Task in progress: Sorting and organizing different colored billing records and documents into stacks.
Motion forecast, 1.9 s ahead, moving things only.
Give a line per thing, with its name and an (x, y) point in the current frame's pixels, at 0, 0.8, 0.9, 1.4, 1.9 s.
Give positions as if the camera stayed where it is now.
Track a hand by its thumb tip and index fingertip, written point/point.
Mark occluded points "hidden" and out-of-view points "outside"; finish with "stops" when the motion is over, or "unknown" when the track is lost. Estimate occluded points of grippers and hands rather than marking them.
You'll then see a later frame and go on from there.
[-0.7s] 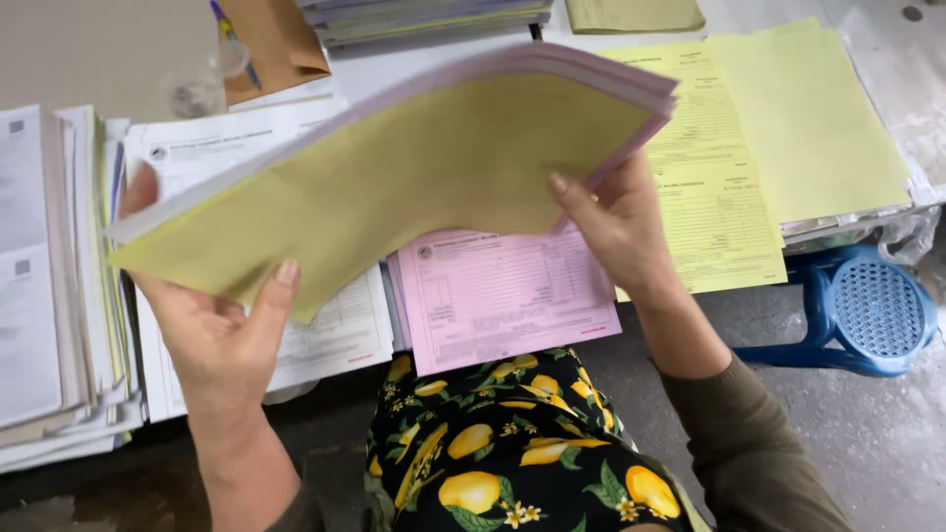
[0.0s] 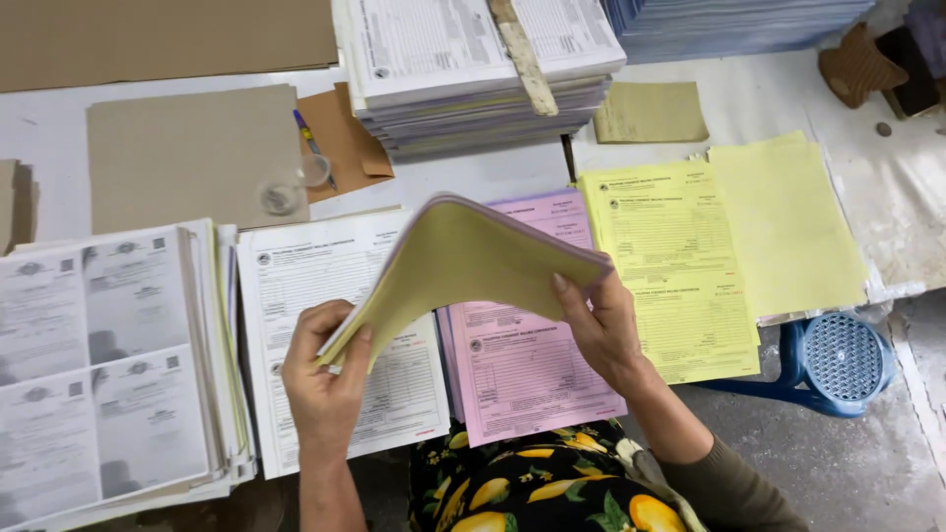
bundle of yellow, pink and white forms: (466, 259) (548, 342) (615, 321) (796, 350) (796, 350)
left hand: (366, 332)/(361, 322) (372, 422)/(284, 416) (342, 466)/(284, 463) outside outside/(288, 527)
right hand: (559, 283)/(557, 263) (637, 298)/(649, 262) (708, 285)/(727, 254) (833, 276)/(892, 263) (652, 342)/(653, 313)

